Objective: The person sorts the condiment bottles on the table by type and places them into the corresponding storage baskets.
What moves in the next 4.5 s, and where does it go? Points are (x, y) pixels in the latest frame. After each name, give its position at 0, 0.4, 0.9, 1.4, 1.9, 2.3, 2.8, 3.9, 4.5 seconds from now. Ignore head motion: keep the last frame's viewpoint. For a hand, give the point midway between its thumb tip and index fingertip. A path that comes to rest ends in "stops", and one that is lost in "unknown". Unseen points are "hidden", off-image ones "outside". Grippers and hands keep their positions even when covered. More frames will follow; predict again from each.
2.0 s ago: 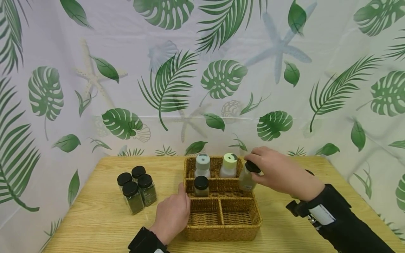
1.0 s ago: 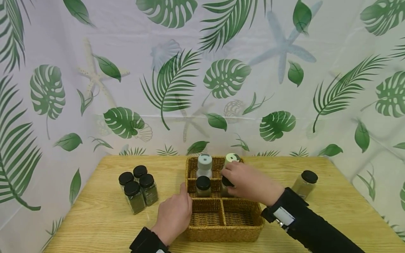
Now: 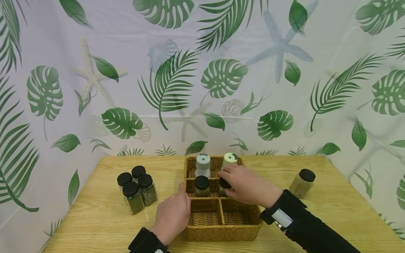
black-lidded jar of brown spice: (302, 183) (302, 183) (302, 183) (302, 183) (301, 184) (299, 184) (299, 185) (276, 179) (258, 176)
right hand: (226, 177) (232, 173) (258, 168) (286, 169) (296, 172) (296, 172) (295, 173) (274, 167) (258, 163)

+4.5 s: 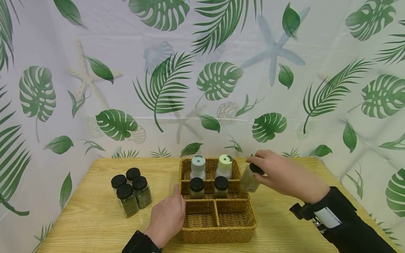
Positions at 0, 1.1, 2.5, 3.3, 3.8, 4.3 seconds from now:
black-lidded jar of brown spice: (251, 178) (237, 185) stops
right hand: (253, 165) (239, 175) (235, 181) (246, 167) (242, 167) (242, 167)

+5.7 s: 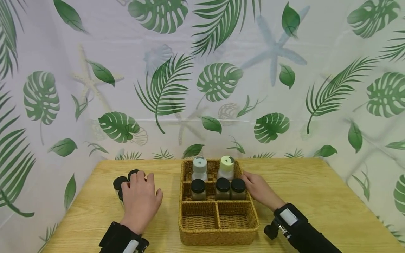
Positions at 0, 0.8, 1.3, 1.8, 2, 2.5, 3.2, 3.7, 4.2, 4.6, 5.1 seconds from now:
black-lidded jar of dark green herbs: hidden (153, 195) (155, 192) (167, 182) (177, 182) (217, 192) hidden hidden hidden (250, 214) (245, 214)
left hand: (166, 178) (159, 186) (162, 181) (175, 169) (184, 168) (221, 179) (250, 199) (254, 204) (256, 205) (252, 202) (224, 190)

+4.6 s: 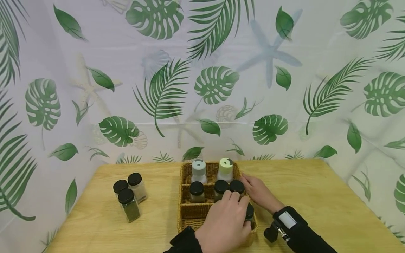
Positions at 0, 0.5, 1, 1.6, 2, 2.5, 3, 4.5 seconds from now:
black-lidded jar of green herbs: (129, 205) (129, 205) (129, 205) (132, 205) (132, 205) (135, 207) (137, 205) (196, 196)
left hand: (250, 204) (222, 192) (176, 183) (142, 189) (143, 190) (146, 191) (148, 189) (204, 179)

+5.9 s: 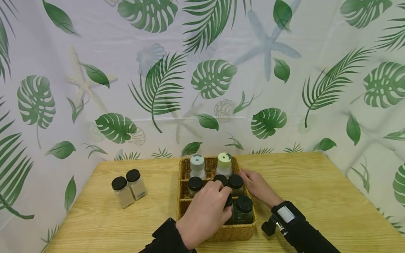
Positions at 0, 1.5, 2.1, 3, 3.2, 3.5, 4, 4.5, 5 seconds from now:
left hand: (235, 194) (234, 193) (202, 175) (149, 171) (149, 173) (148, 171) (148, 170) (149, 173) (152, 168)

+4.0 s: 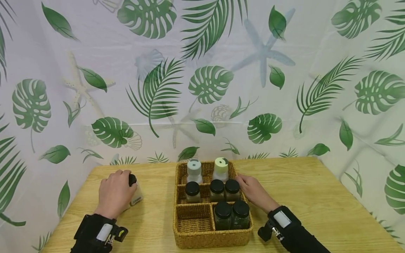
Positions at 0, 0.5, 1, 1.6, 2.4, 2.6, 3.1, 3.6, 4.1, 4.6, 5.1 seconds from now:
black-lidded jar of white powder: (135, 190) (136, 190) (139, 186) (150, 186) (181, 200) (190, 204) (203, 213) stops
left hand: (144, 175) (145, 178) (148, 173) (160, 171) (190, 184) (198, 188) (210, 201) (215, 204) (213, 198) (176, 177) (148, 175)

